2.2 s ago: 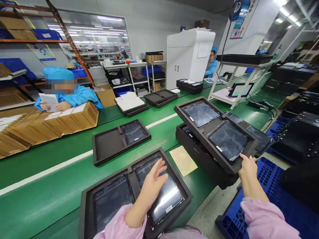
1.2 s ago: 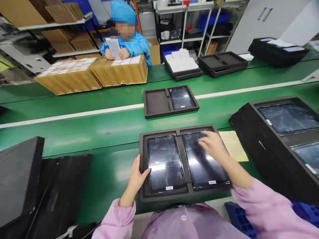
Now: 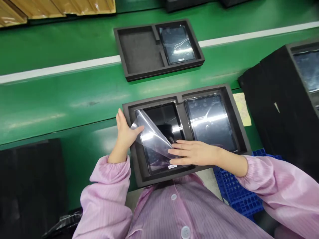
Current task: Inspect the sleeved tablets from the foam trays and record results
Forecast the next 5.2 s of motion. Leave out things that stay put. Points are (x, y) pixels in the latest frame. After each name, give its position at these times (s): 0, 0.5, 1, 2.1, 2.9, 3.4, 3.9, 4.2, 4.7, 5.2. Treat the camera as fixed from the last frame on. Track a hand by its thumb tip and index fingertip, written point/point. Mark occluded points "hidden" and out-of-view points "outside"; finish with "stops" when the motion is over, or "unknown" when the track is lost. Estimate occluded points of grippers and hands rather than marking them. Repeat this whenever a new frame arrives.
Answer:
tablet in clear sleeve: (162, 138) (162, 138) (162, 138) (162, 138) (162, 138) (162, 138) (161, 149) (168, 140) (193, 179) (188, 165)
tablet in clear sleeve: (212, 126) (212, 126) (212, 126) (212, 126) (214, 125) (174, 138) (160, 145) (169, 151) (198, 193) (192, 178)
left hand: (143, 127)/(121, 107) (144, 128)/(121, 108) (183, 138)/(185, 129) (184, 123)/(190, 108) (207, 128)/(197, 125) (163, 139)/(159, 135) unknown
right hand: (182, 156)/(171, 161) (166, 115)/(169, 118) (212, 99)/(209, 97) (224, 122)/(223, 125) (226, 146)/(220, 139) (187, 131)/(190, 135) (168, 136)/(167, 139) (195, 169)/(188, 146) (221, 186)/(215, 161) (225, 172)/(240, 169)

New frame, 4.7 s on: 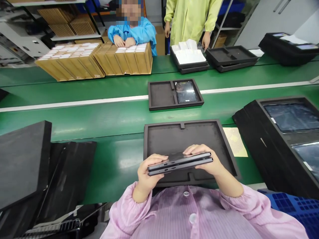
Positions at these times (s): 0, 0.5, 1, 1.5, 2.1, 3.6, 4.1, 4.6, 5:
tablet in clear sleeve: (179, 161) (176, 151) (177, 153) (178, 158) (178, 163) (250, 193) (249, 195) (220, 163) (226, 164)
tablet in clear sleeve: (180, 167) (176, 157) (178, 158) (179, 164) (181, 169) (233, 190) (232, 191) (208, 163) (214, 164)
left hand: (163, 175)/(162, 162) (160, 163)/(159, 153) (162, 165)/(160, 155) (164, 171)/(161, 159) (166, 175)/(162, 161) (241, 180)/(218, 154) (246, 188)/(220, 156) (222, 146)/(201, 141) (217, 137)/(211, 139)
right hand: (194, 169)/(193, 156) (192, 154)/(194, 150) (191, 160)/(184, 162) (190, 167)/(184, 168) (195, 176)/(183, 174) (248, 218)/(263, 213) (243, 215)/(242, 201) (228, 174)/(216, 170) (227, 165)/(231, 171)

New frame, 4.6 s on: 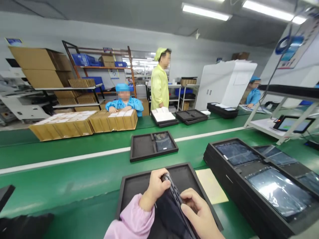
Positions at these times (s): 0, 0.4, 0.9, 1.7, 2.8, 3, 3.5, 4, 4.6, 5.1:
tablet in clear sleeve: (180, 201) (187, 203) (186, 199) (181, 191) (179, 191) (179, 192) (178, 192) (177, 193) (159, 204) (166, 202)
tablet in clear sleeve: (175, 206) (182, 208) (182, 203) (178, 195) (175, 196) (175, 196) (175, 198) (173, 198) (158, 210) (167, 208)
left hand: (170, 180)/(166, 182) (175, 176)/(173, 180) (177, 173)/(176, 177) (174, 169)/(173, 174) (170, 170)/(170, 174) (170, 171)/(170, 175) (171, 172)/(170, 177) (169, 174)/(168, 179) (138, 198)/(141, 203) (145, 216)/(148, 212)
right hand: (183, 208)/(178, 209) (186, 202)/(190, 208) (188, 203)/(193, 211) (182, 196)/(190, 202) (181, 197)/(186, 199) (181, 198)/(186, 201) (181, 199)/(186, 202) (181, 202)/(183, 203) (178, 215)/(171, 204) (182, 201)/(175, 196)

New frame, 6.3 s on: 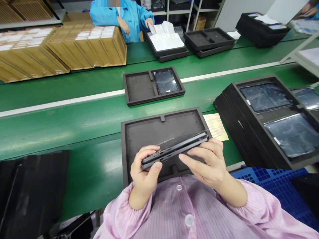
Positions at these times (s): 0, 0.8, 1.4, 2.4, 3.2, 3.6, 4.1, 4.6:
tablet in clear sleeve: (174, 147) (173, 140) (176, 142) (176, 144) (174, 145) (173, 167) (185, 187) (196, 208)
tablet in clear sleeve: (175, 152) (174, 145) (177, 148) (177, 149) (175, 151) (174, 176) (186, 198) (192, 217)
left hand: (158, 164)/(155, 154) (154, 156)/(152, 149) (156, 159)/(154, 152) (156, 161)/(154, 153) (154, 159)/(152, 153) (129, 167)/(136, 169) (122, 187)/(132, 192) (151, 164)/(156, 171)
right hand: (190, 157)/(178, 159) (188, 150)/(175, 153) (193, 154)/(179, 156) (193, 157)/(179, 158) (188, 150)/(192, 126) (184, 175)/(190, 164) (195, 197)/(202, 187) (198, 221)/(204, 216)

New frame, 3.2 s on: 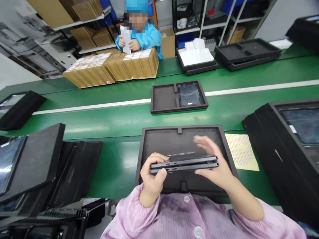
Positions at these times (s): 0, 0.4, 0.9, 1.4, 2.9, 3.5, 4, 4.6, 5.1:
tablet in clear sleeve: (183, 162) (177, 184) (183, 207) (190, 232) (180, 181) (178, 156) (178, 159) stops
tablet in clear sleeve: (184, 168) (177, 193) (183, 218) outside (176, 186) (177, 161) (173, 164) stops
left hand: (163, 170)/(163, 163) (141, 173)/(146, 176) (133, 188)/(140, 194) (157, 176)/(160, 183) (143, 135)/(165, 150) (150, 163)/(159, 153) (148, 168)/(157, 155) (148, 169)/(158, 157) (149, 170)/(158, 158)
right hand: (197, 171)/(205, 147) (188, 196)/(193, 187) (193, 221)/(201, 214) outside (186, 202)/(188, 190) (188, 167)/(183, 165) (175, 173)/(167, 171) (172, 171)/(164, 171) (171, 172)/(164, 172)

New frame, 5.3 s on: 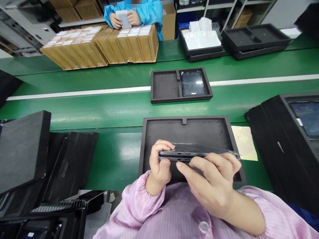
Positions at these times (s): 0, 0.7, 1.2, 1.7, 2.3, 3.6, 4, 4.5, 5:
tablet in clear sleeve: (196, 155) (196, 152) (209, 175) (214, 171) (212, 171) (210, 173) (211, 174) stops
tablet in clear sleeve: (189, 160) (191, 157) (203, 179) (208, 174) (205, 174) (204, 175) (205, 177) stops
left hand: (164, 165)/(171, 152) (162, 156)/(169, 150) (194, 132)/(198, 140) (203, 164)/(196, 132) (202, 163)/(197, 136) (203, 167)/(195, 138) (205, 168)/(197, 140) (201, 167)/(198, 141) (199, 166)/(199, 140)
right hand: (192, 168)/(181, 168) (191, 174)/(182, 173) (203, 187)/(197, 148) (209, 186)/(206, 151) (207, 192)/(207, 154) (206, 195)/(206, 156) (206, 196)/(208, 157) (208, 195)/(208, 157) (209, 194)/(209, 157)

